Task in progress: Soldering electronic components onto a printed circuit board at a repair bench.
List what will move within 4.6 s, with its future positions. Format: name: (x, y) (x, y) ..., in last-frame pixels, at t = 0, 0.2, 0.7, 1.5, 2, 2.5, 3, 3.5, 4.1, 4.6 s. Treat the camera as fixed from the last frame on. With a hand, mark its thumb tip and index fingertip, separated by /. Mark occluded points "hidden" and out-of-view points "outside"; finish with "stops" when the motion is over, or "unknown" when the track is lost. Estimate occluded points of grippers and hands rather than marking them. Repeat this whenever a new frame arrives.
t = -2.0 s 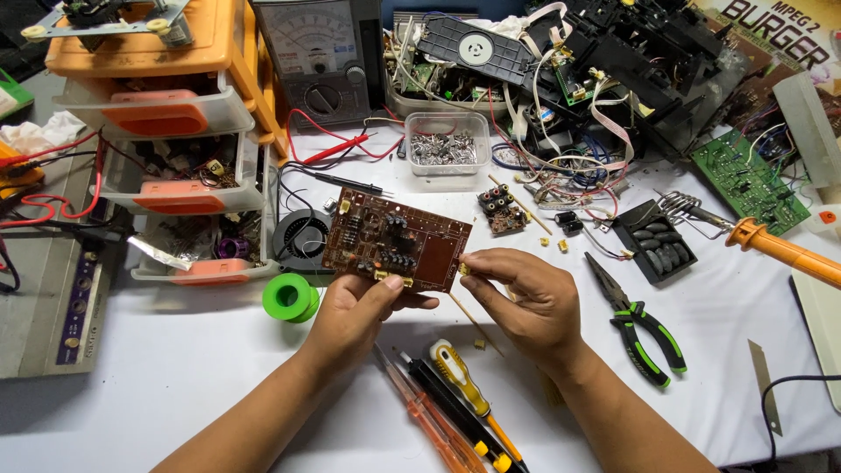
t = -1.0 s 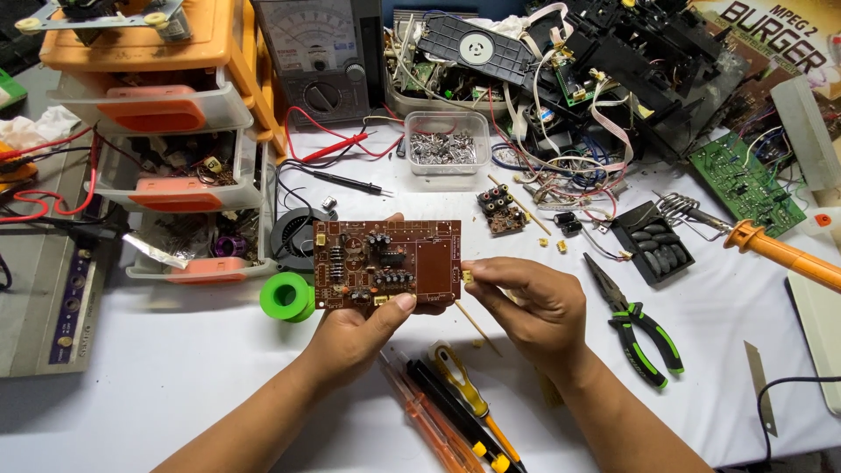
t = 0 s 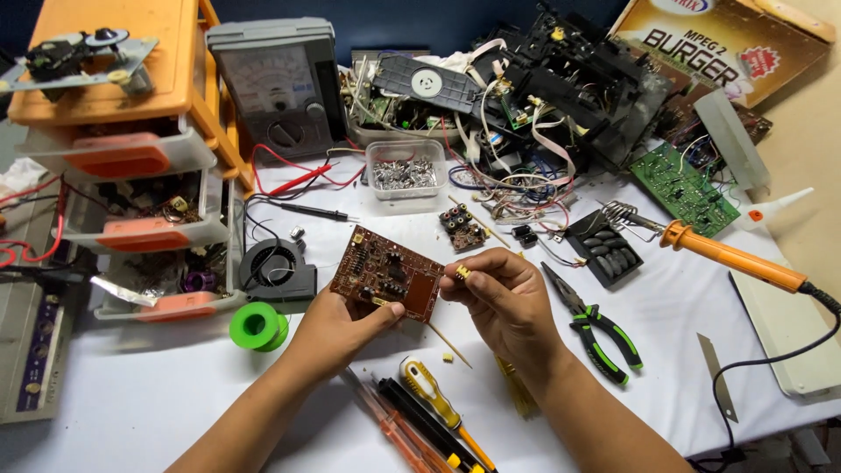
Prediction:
brown and green printed circuit board: (386, 275) (387, 272) (375, 266) (387, 274) (368, 260) (357, 263) (363, 276) (365, 290) (363, 295) (361, 297)
small yellow connector: (463, 272) (466, 271) (464, 269) (458, 268) (429, 289) (421, 295) stops
left hand: (405, 307)/(390, 288) (402, 305)/(390, 286) (392, 298)/(397, 290) (393, 307)/(384, 291) (371, 290)/(354, 287) (373, 303)/(391, 294) (378, 327)/(351, 287) (387, 341)/(348, 284) (384, 343)/(345, 287) (383, 345)/(339, 295)
right hand: (473, 279)/(468, 268) (477, 278)/(470, 267) (475, 274)/(468, 271) (469, 272)/(466, 270) (433, 301)/(436, 289) (420, 310)/(427, 300) (424, 309)/(430, 297) (425, 309)/(426, 298) stops

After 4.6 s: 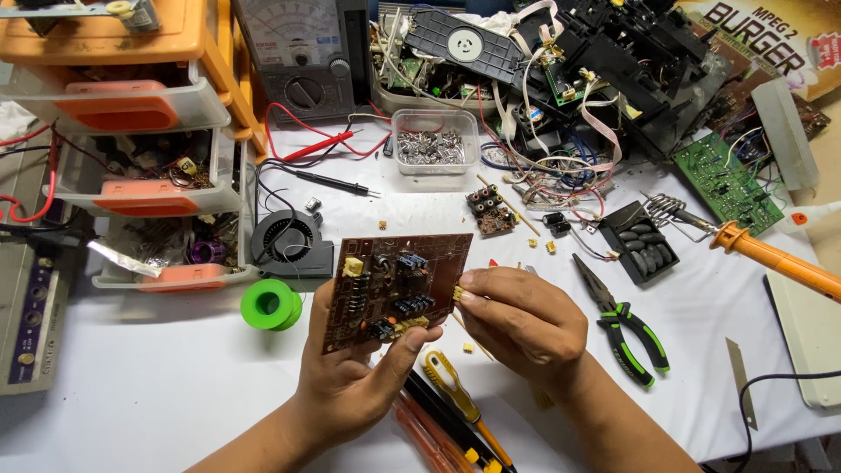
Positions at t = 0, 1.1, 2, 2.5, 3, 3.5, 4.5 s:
brown and green printed circuit board: (394, 289) (402, 254) (421, 316) (437, 320) (437, 308) (432, 304) (430, 291)
small yellow connector: (459, 293) (448, 293) (448, 303) (440, 301) (443, 320) hidden hidden
left hand: (417, 343)/(371, 286) (387, 270)/(380, 254) (430, 321)/(445, 298) (429, 320)/(435, 300) (429, 329)/(443, 312) (425, 337)/(442, 327) (422, 314)/(433, 304)
right hand: (463, 312)/(466, 298) (460, 296)/(464, 283) (460, 311)/(461, 300) (456, 318)/(451, 304) (460, 331)/(458, 318) (457, 338)/(456, 328) (451, 324)/(442, 321)

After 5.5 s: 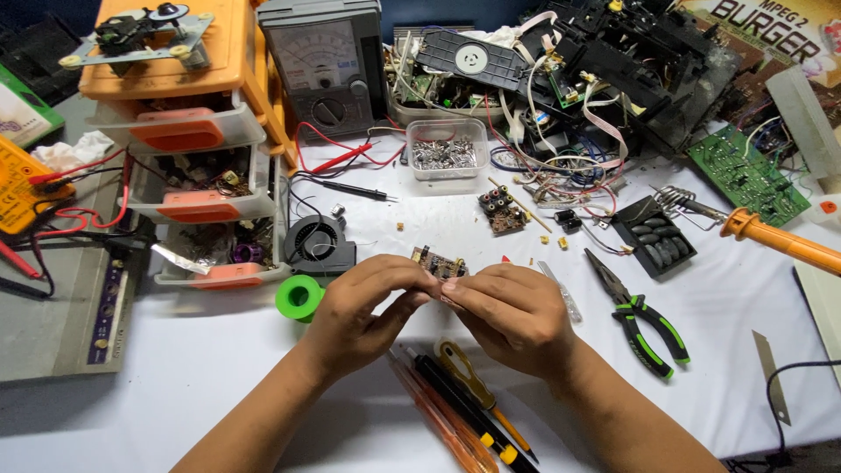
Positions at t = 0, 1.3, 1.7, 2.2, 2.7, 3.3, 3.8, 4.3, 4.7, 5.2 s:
brown and green printed circuit board: (440, 269) (411, 259) (393, 257) (384, 278) (424, 285) (453, 296) (453, 296) (449, 301) (442, 298) (441, 303)
small yellow connector: hidden (396, 240) (374, 214) (392, 227) (427, 254) (444, 294) stops
thin wooden stick: hidden (451, 285) (471, 286) (500, 287) (531, 265) (531, 279) (525, 285) (519, 284) (516, 285) (512, 288)
left hand: (429, 291)/(437, 281) (427, 303)/(382, 208) (365, 275)/(371, 201) (334, 264)/(394, 221) (419, 330)/(421, 245) (462, 357)/(433, 276) (467, 357)/(437, 264) (467, 357)/(437, 265) (460, 356)/(436, 269) (457, 354)/(437, 271)
right hand: (449, 293)/(439, 294) (463, 313)/(453, 306) (462, 299)/(454, 289) (499, 267)/(480, 252) (518, 269)/(512, 252) (486, 292)/(492, 283) (480, 297)/(482, 288) (480, 297)/(486, 285) (479, 296)/(482, 288) (477, 296)/(480, 290)

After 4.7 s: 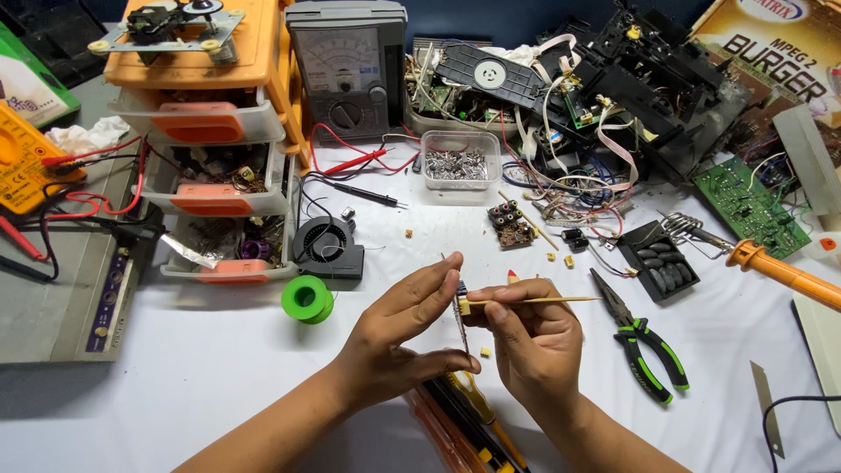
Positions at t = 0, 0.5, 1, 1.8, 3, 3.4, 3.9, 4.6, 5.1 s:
brown and green printed circuit board: (459, 309) (457, 314) (456, 316) (456, 320) (426, 300) (468, 310) (459, 312) stops
thin wooden stick: (532, 301) (528, 304) (529, 304) (529, 308) hidden (510, 335) (496, 367) (490, 387) (490, 388)
left hand: (472, 368)/(456, 280) (469, 367)/(457, 282) (468, 367)/(457, 282) (468, 367)/(459, 285) (456, 328)/(417, 269) (442, 323)/(444, 290) (441, 324)/(447, 309) (435, 325)/(444, 323) (439, 334)/(445, 324)
right hand: (494, 310)/(497, 302) (491, 310)/(495, 304) (490, 310)/(493, 304) (483, 311)/(487, 306) (444, 325)/(441, 302) (464, 328)/(463, 292) (467, 335)/(460, 303) (461, 346)/(455, 316) (459, 349)/(454, 316)

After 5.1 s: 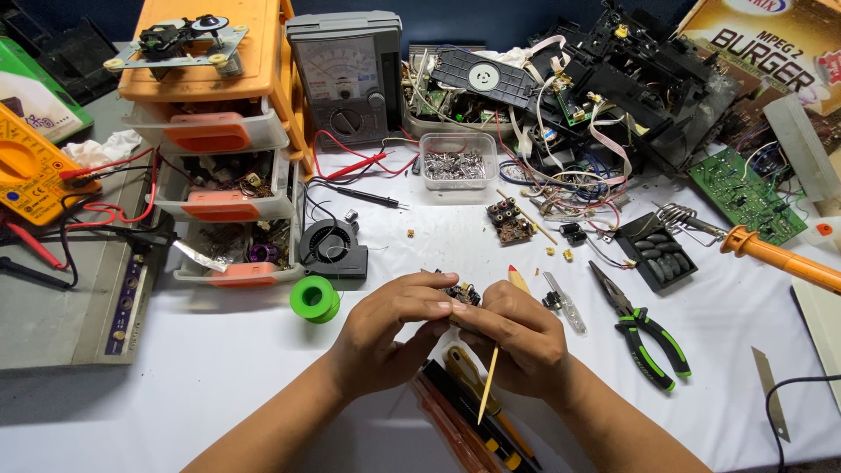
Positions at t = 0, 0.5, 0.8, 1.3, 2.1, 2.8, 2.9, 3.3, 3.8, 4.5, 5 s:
brown and green printed circuit board: (460, 298) (458, 300) (459, 300) (457, 300) (456, 300) (456, 297) (457, 297) (461, 301) (468, 278) (461, 244) (445, 266)
thin wooden stick: (491, 372) (491, 375) (491, 373) (491, 374) (494, 369) (495, 365) (500, 364) (515, 319) (553, 249) (530, 219) (595, 333)
left hand: (441, 322)/(446, 312) (437, 324)/(442, 314) (437, 323)/(444, 315) (434, 324)/(444, 316) (447, 332)/(444, 316) (445, 325)/(443, 311) (443, 318)/(443, 309) (441, 301)/(441, 287) (446, 290)/(423, 229) (446, 291)/(447, 210) (414, 254)/(463, 238)
right hand: (460, 337)/(454, 305) (460, 341)/(454, 309) (461, 338)/(454, 309) (459, 338)/(453, 310) (459, 336)/(453, 306) (461, 330)/(457, 303) (463, 330)/(462, 301) (470, 308)/(466, 279) (512, 247)/(498, 257) (519, 246)/(509, 237) (614, 361)/(607, 346)

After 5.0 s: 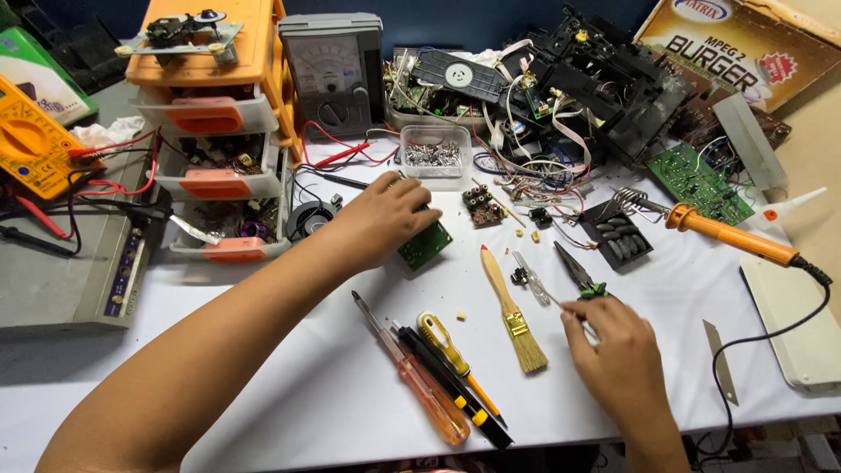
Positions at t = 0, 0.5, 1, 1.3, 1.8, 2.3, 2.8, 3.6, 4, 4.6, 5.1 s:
thin wooden stick: (559, 305) (546, 315) (542, 321) (542, 321) (542, 321) (542, 321) (542, 321) (542, 321) hidden hidden hidden
orange soldering iron: (711, 229) (711, 229) (711, 229) (711, 229) (713, 229) (742, 237) (743, 233) (564, 269) (553, 283) (546, 293) (542, 293)
thin solder wire: hidden hidden hidden hidden hidden hidden (372, 237) (408, 247) (414, 239) (423, 252) (423, 252)
left hand: (392, 230)/(436, 215) (409, 238)/(439, 235) (311, 230)/(363, 196) (313, 258)/(320, 240) (339, 227)/(342, 232) (331, 221)/(321, 231) (368, 237)/(369, 242) (402, 253)/(402, 251) (409, 257)/(405, 258) (410, 264)/(403, 267) (410, 265)/(403, 268)
right hand: (568, 320)/(563, 308) (547, 326)/(547, 309) (661, 306)/(646, 309) (729, 280)/(746, 269) (722, 228)/(732, 221) (757, 229)/(746, 229) (732, 221)/(750, 220) (538, 253)/(539, 248) (526, 266)/(527, 262) (516, 277)/(520, 274) (514, 279)/(518, 278)

